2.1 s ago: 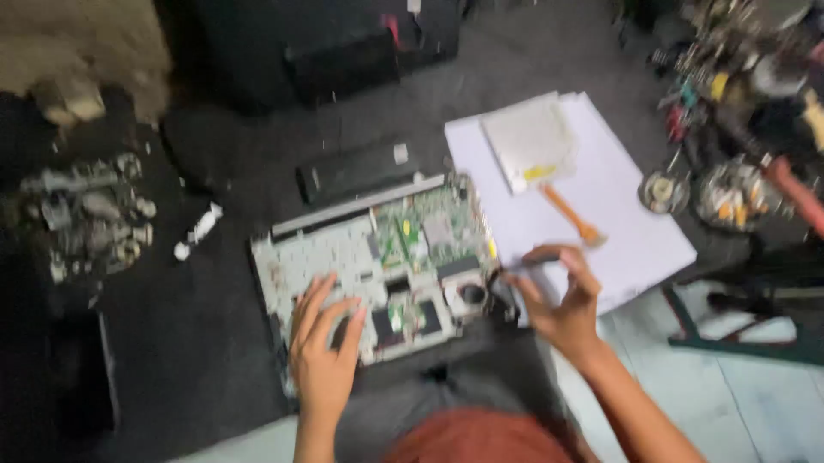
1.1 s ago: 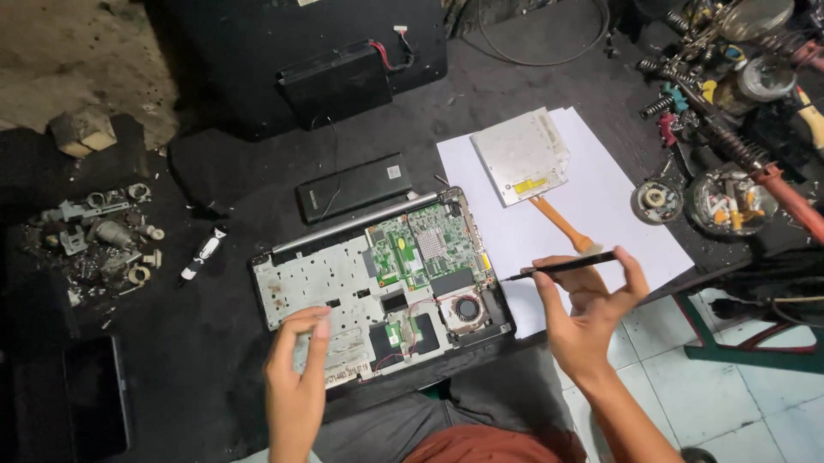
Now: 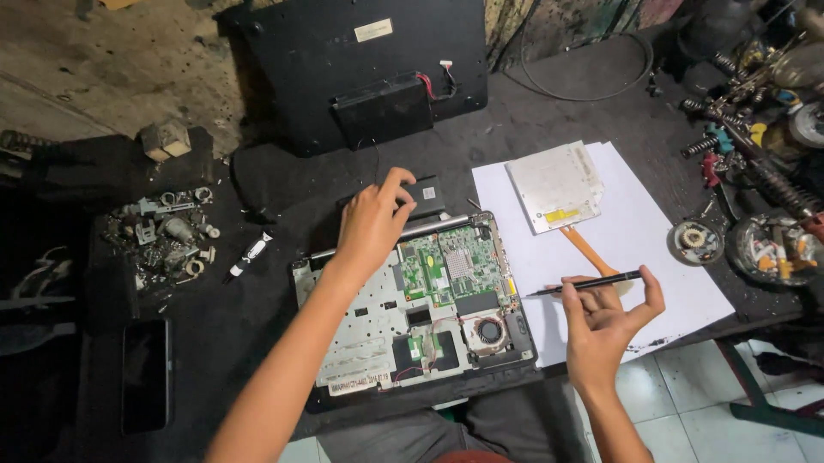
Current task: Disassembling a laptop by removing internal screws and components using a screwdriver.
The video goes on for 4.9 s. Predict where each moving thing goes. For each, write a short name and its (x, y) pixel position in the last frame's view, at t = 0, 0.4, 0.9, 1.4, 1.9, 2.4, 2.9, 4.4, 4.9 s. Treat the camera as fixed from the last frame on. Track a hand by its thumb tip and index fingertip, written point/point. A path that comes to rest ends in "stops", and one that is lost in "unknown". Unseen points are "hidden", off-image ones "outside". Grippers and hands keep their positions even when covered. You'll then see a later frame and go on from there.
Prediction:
black precision screwdriver: (587, 283) (591, 288) (557, 349) (566, 340) (581, 318) (548, 300) (541, 295) (558, 312) (483, 275)
wide black L-shaped laptop speaker: (518, 340) (518, 340) (518, 340) (518, 340) (518, 340) hidden hidden (518, 335) (460, 300)
left hand: (409, 205)/(411, 185) (409, 201)/(412, 185) (475, 377)/(475, 322) (478, 372)/(460, 313) (469, 356)/(467, 326) (511, 345)/(506, 316) (517, 355)/(503, 316) (504, 321)/(502, 316) (331, 365)/(340, 349)
right hand: (567, 287)/(636, 268) (569, 291)/(641, 280) (534, 351)/(582, 353) (545, 347)/(611, 334) (559, 322)/(620, 291) (517, 320)/(513, 309) (524, 317)/(515, 306) (517, 337)/(528, 321) (453, 296)/(465, 300)

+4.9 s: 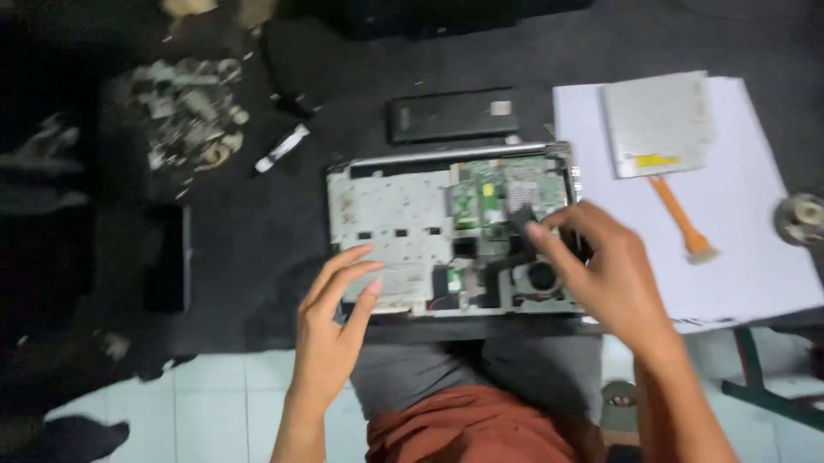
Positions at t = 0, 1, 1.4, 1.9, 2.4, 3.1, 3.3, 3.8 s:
black precision screwdriver: (573, 212) (427, 298) (417, 301) (411, 307) (393, 332) (390, 345) (395, 343) (384, 329)
wide black L-shaped laptop speaker: (523, 238) (484, 193) stops
left hand: (375, 285)/(385, 269) (392, 315)/(371, 262) (392, 316)/(369, 262) (391, 313)/(370, 262) (389, 319)/(377, 259) (389, 320)/(376, 261) (390, 319)/(375, 261) (380, 333)/(372, 263)
right hand: (532, 231)/(540, 239) (419, 308)/(443, 263) (412, 306)/(424, 270) (404, 318)/(406, 297) (421, 329)/(381, 344) (401, 344)/(373, 360) (395, 345)/(381, 348) (397, 336)/(377, 332)

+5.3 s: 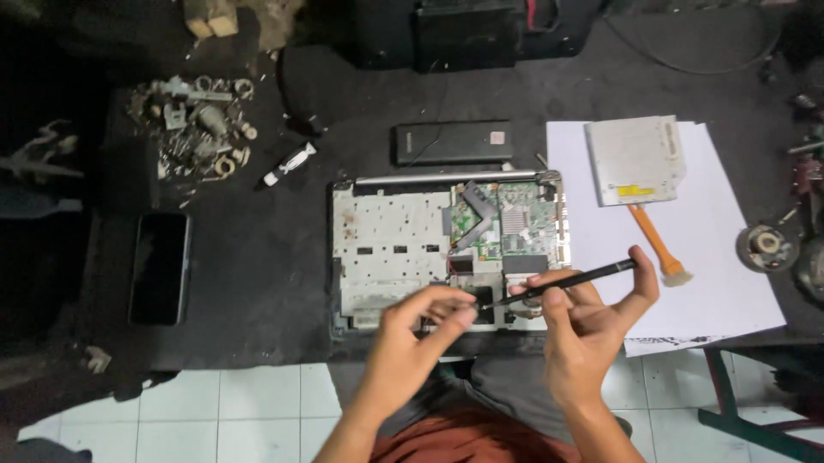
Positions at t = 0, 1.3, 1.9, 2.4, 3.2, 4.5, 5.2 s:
black precision screwdriver: (564, 282) (665, 266) (641, 264) (503, 181) (603, 220) (613, 272) (613, 272)
orange-handled brush: (658, 244) (658, 244) (658, 244) (658, 244) (658, 244) (687, 252) (523, 276)
wide black L-shaped laptop speaker: (480, 213) (480, 213) (480, 213) (479, 204) (568, 261) (588, 269) (588, 269)
slim black L-shaped laptop speaker: hidden hidden (337, 300) (336, 291) (464, 307) (482, 268) (489, 262)
left hand: (471, 317)/(475, 302) (465, 140)/(466, 137) (347, 293)/(319, 310) (341, 296)/(316, 311) (431, 289)/(441, 289) (451, 265)/(451, 256) (459, 268)/(453, 265)
right hand: (554, 286)/(627, 250) (662, 263)/(738, 249) (623, 265)/(609, 250) (475, 209)/(495, 189) (563, 268)/(579, 244) (671, 270)/(672, 277) (510, 275)/(515, 281)

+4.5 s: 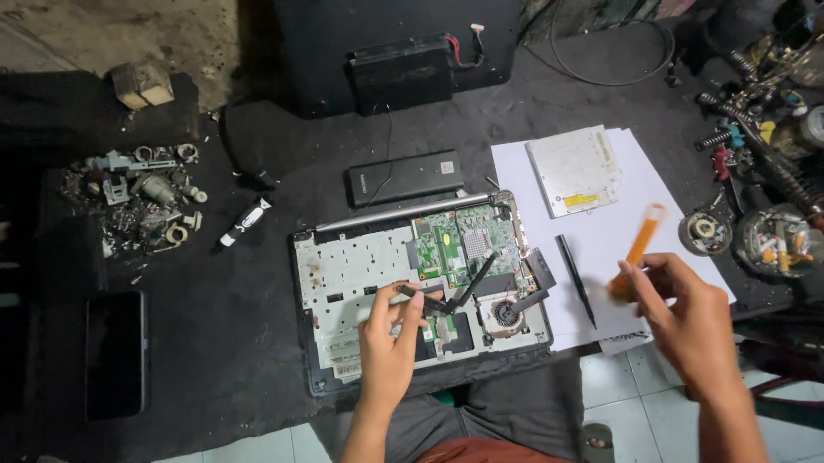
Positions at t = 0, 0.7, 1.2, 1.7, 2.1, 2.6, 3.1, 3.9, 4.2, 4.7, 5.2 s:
orange-handled brush: (637, 251) (494, 296) (490, 309) (461, 281) (481, 275) (485, 302) (499, 345) (514, 309) (667, 287) (560, 256) (548, 277)
wide black L-shaped laptop speaker: (537, 283) (537, 283) (537, 283) (537, 283) (537, 283) (537, 283) (537, 283) (537, 283) (537, 283) (555, 279) (511, 310)
slim black L-shaped laptop speaker: (452, 298) (457, 292) (454, 295) (428, 297) (433, 300) (444, 292) (455, 304) (463, 320) (421, 311) (381, 321) (382, 324)
left hand: (421, 301)/(420, 291) (429, 303)/(424, 299) (425, 302)/(419, 307) (422, 303)/(419, 292) (431, 310)/(425, 299) (418, 303)/(414, 303) (429, 318)/(421, 321) (448, 337)/(448, 321) (374, 316)/(375, 306) (349, 308)/(336, 283) (518, 357)/(503, 311)
right hand: (626, 271)/(628, 278) (480, 299)/(486, 305) (470, 309)/(467, 317) (439, 287)/(434, 298) (465, 279)/(452, 283) (474, 300)/(457, 301) (473, 336)/(472, 339) (504, 302)/(506, 315) (660, 272)/(656, 278) (552, 276)/(569, 267) (514, 297)/(525, 282)

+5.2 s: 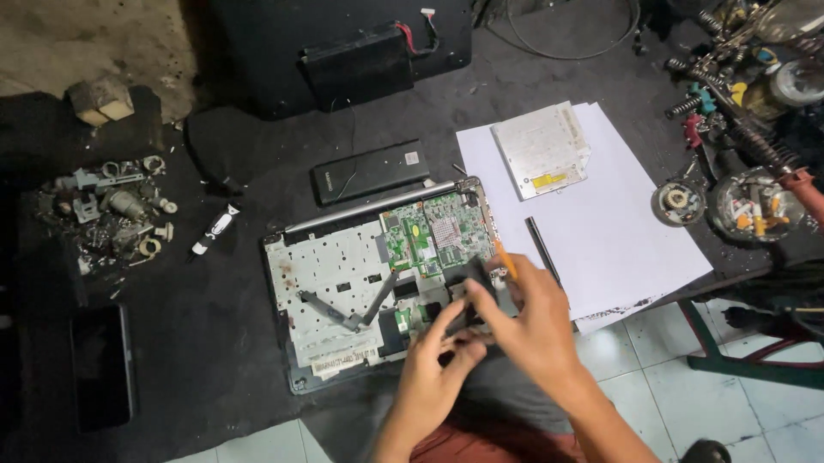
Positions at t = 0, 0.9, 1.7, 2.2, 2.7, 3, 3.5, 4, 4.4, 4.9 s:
orange-handled brush: (507, 262) (502, 292) (501, 277) (476, 289) (530, 279) (501, 294) (505, 286) (509, 278) (498, 313) (506, 277)
wide black L-shaped laptop speaker: (474, 298) (459, 296) (447, 294) (435, 306) (452, 290) (452, 289) (452, 289) (450, 288) (436, 277) (444, 273)
left hand: (482, 345)/(468, 299) (451, 306)/(449, 312) (449, 314)/(430, 298) (435, 314)/(417, 303) (435, 306)/(425, 286) (433, 303)/(426, 277) (434, 303)/(423, 273) (433, 303)/(424, 276) (427, 307)/(411, 309) (418, 306)/(414, 299)
right hand: (473, 285)/(485, 269) (501, 294)/(494, 294) (495, 277)/(494, 274) (465, 286)/(455, 301) (521, 278)/(509, 277) (500, 295)/(491, 304) (497, 284)/(487, 301) (503, 278)/(500, 284) (485, 313)/(476, 303) (497, 279)/(488, 275)

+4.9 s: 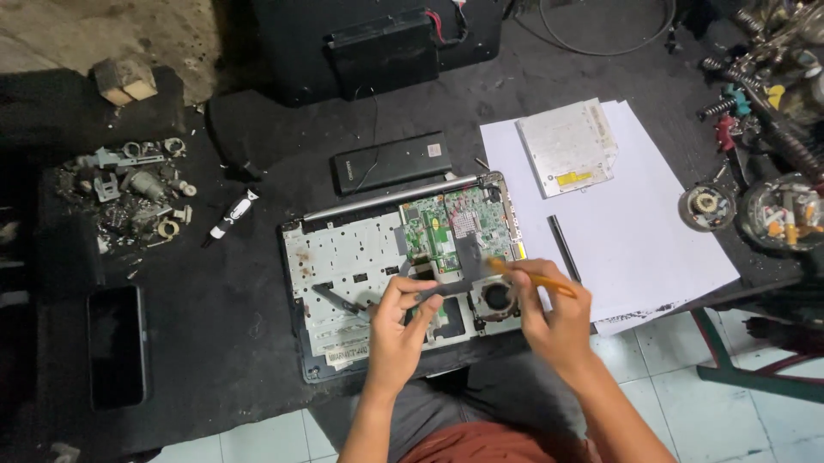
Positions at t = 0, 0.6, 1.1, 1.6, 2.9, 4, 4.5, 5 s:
orange-handled brush: (529, 274) (523, 280) (543, 270) (559, 263) (525, 61) (493, 214) (584, 262) (538, 281)
wide black L-shaped laptop speaker: (465, 268) (489, 277) (502, 269) (518, 263) (496, 75) (490, 89) stops
slim black L-shaped laptop speaker: (359, 309) (359, 309) (359, 309) (372, 317) (463, 109) stops
left hand: (437, 299)/(433, 292) (465, 313)/(459, 296) (354, 300)/(361, 285) (345, 320)/(350, 322) (363, 298)/(363, 294) (369, 298)/(369, 294) (377, 301)/(380, 292) (526, 300)/(515, 260)
right hand: (519, 275)/(510, 271) (500, 278)/(503, 283) (512, 273)/(518, 284) (527, 270)/(530, 273) (498, 70)/(509, 74) (492, 222)/(494, 219) (569, 269)/(555, 266) (527, 284)/(519, 267)

